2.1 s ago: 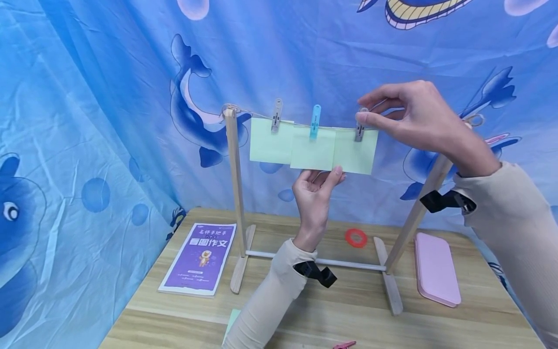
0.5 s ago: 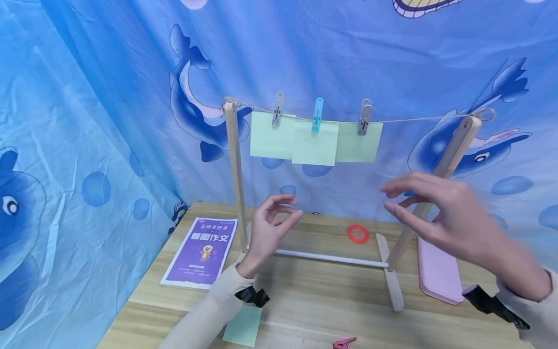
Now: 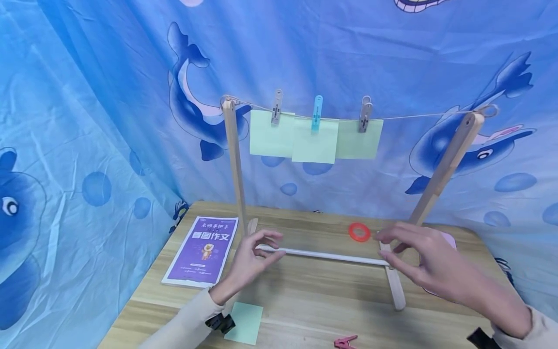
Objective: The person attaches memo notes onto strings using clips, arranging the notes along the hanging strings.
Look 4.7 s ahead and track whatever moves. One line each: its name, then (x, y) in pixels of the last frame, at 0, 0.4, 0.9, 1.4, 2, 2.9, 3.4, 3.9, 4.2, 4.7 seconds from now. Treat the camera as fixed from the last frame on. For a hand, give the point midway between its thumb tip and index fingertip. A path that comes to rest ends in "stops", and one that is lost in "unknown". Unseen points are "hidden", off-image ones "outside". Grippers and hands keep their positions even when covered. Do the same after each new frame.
light green memo note: (245, 323) (245, 323) (245, 323) (245, 323) (244, 315) (244, 317) (243, 317) (243, 318) (244, 316) (255, 308)
red plastic clothespin: (344, 342) (344, 342) (344, 342) (344, 342) (344, 342) (342, 339) (343, 338) (343, 329) (344, 326) (349, 315)
left hand: (279, 246) (271, 270) (259, 297) (250, 312) (245, 316) (244, 317) (243, 320) (240, 321) (243, 312) (250, 304)
right hand: (375, 253) (359, 285) (352, 316) (346, 337) (345, 345) (344, 344) (345, 344) (345, 337) (345, 333) (350, 320)

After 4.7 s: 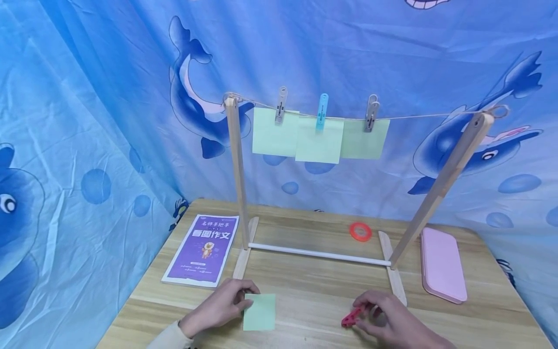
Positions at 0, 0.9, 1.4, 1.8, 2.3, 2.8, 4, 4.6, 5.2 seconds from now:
light green memo note: (259, 312) (284, 283) (291, 274) (298, 262) (314, 247) (334, 230) (377, 188) (393, 169) (401, 155)
red plastic clothespin: (352, 317) (367, 287) (375, 268) (383, 251) (394, 224) (410, 199) (431, 127) (431, 104) (419, 107)
left hand: (251, 304) (268, 281) (272, 273) (279, 265) (295, 250) (313, 235) (354, 197) (370, 179) (377, 168)
right hand: (352, 321) (363, 293) (369, 274) (378, 256) (396, 230) (412, 203) (444, 117) (444, 84) (425, 91)

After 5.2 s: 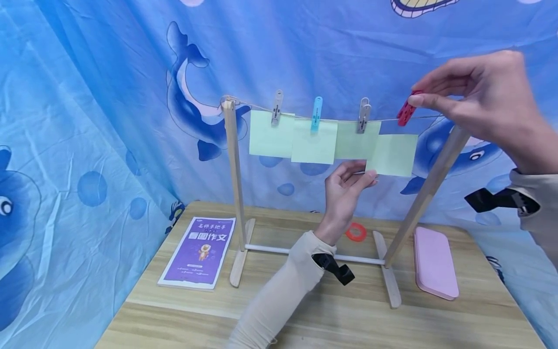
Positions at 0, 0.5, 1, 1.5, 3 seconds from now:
light green memo note: (392, 155) (398, 149) (400, 145) (402, 145) (396, 141)
left hand: (370, 168) (374, 166) (374, 158) (375, 160) (337, 185)
right hand: (414, 94) (409, 103) (409, 104) (403, 106) (421, 137)

